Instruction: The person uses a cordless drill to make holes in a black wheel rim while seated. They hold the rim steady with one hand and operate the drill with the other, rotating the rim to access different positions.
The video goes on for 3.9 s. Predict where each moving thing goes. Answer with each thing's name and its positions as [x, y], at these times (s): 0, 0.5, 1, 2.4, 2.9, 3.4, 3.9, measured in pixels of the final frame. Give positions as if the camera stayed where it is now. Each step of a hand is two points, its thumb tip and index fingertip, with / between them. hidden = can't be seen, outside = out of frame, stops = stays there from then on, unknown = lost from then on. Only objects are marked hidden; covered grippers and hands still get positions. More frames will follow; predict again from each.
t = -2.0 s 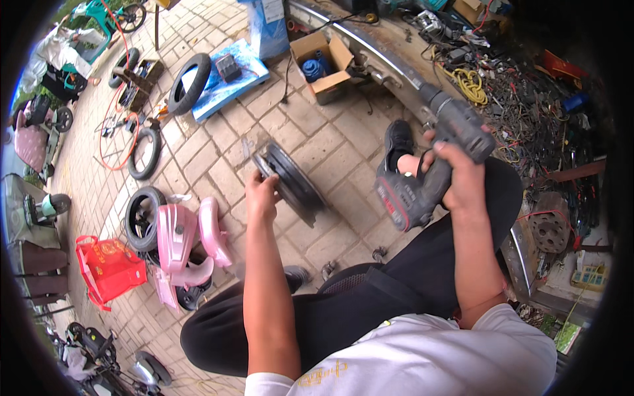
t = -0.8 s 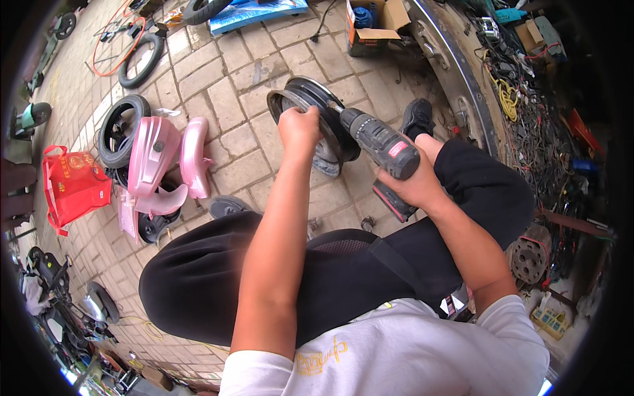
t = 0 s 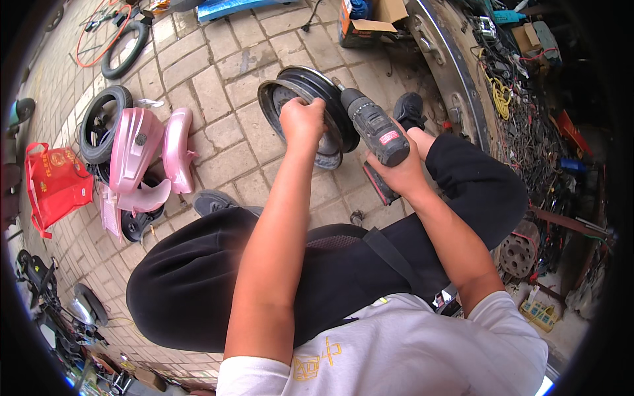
cordless drill: [376, 139] [371, 142] [372, 143] [360, 131] [358, 125] [359, 135] [359, 133]
left hand: [317, 101]/[316, 114] [319, 102]/[318, 116] [319, 104]/[318, 117] [329, 112]/[324, 122] [330, 113]/[323, 121] [319, 109]/[318, 121] [326, 115]/[321, 124]
right hand: [364, 157]/[378, 114] [359, 162]/[373, 118] [362, 162]/[374, 119] [350, 147]/[361, 111] [348, 139]/[358, 108] [349, 151]/[357, 116] [348, 147]/[357, 112]

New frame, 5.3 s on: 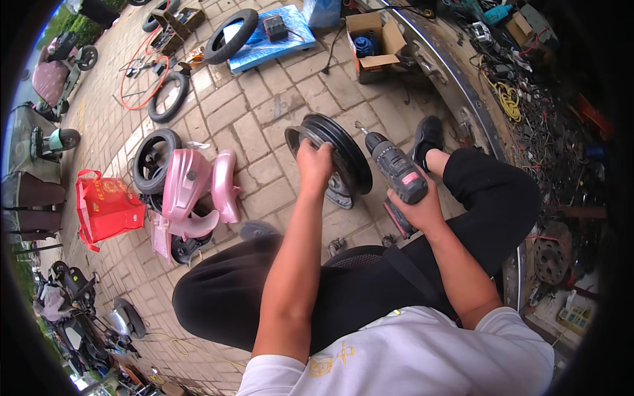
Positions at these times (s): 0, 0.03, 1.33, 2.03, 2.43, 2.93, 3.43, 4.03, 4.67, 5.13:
black wheel rim: [331, 158] [332, 160] [340, 166] stops
cordless drill: [396, 176] [396, 177] [396, 170] [385, 170] [392, 173] [388, 169] [396, 174] [385, 171] [398, 182] [389, 176]
left hand: [326, 144]/[321, 143] [328, 146]/[323, 145] [359, 160]/[338, 155] [364, 164]/[344, 156] [366, 166]/[344, 156] [369, 168]/[347, 157] [358, 163]/[340, 156] stops
right hand: [390, 195]/[398, 169] [389, 197]/[398, 167] [383, 183]/[391, 163] [374, 183]/[381, 163] [381, 186]/[388, 167] [379, 180]/[386, 162] [386, 189]/[391, 168] [377, 184]/[381, 159] [389, 197]/[393, 172] [380, 189]/[386, 171]

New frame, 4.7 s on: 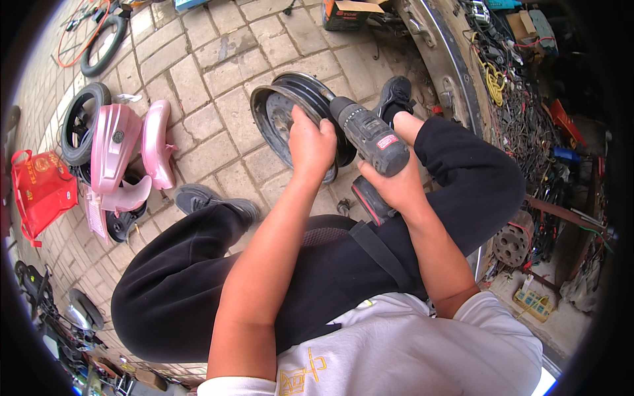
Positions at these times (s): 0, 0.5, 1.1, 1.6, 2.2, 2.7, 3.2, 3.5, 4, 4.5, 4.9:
black wheel rim: [303, 123] [301, 122] [300, 122] [298, 122] [297, 129] stops
cordless drill: [372, 148] [362, 140] [372, 153] [364, 143] [407, 117] [417, 125] [412, 127] [411, 127] [412, 131] [407, 142] [406, 145]
left hand: [323, 119]/[300, 107] [323, 120]/[301, 109] [315, 117]/[295, 106] [315, 117]/[294, 107] [293, 111]/[283, 103] [298, 124]/[292, 115] [299, 122]/[291, 112] stops
right hand: [360, 165]/[366, 135] [350, 155]/[358, 132] [359, 170]/[366, 146] [350, 159]/[358, 139] [395, 137]/[391, 119] [414, 147]/[404, 126] [413, 148]/[403, 127] [411, 147]/[401, 126] [414, 154]/[404, 133] [412, 165]/[398, 139] [408, 171]/[399, 146]

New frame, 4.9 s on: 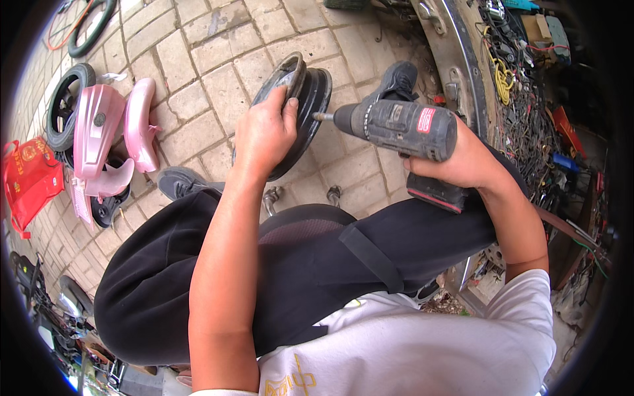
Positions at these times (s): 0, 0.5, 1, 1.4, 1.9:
black wheel rim: [288, 117] [291, 114] [284, 101] [290, 82] [296, 79]
cordless drill: [408, 139] [403, 151] [440, 102] [415, 99] [410, 93]
left hand: [293, 101]/[285, 92] [296, 95]/[287, 86] [283, 73]/[278, 64] [300, 66]/[285, 53] [317, 66]/[289, 55]
right hand: [409, 168]/[400, 140] [408, 179]/[398, 152] [435, 113]/[424, 96] [407, 115]/[403, 92] [401, 110]/[399, 87]

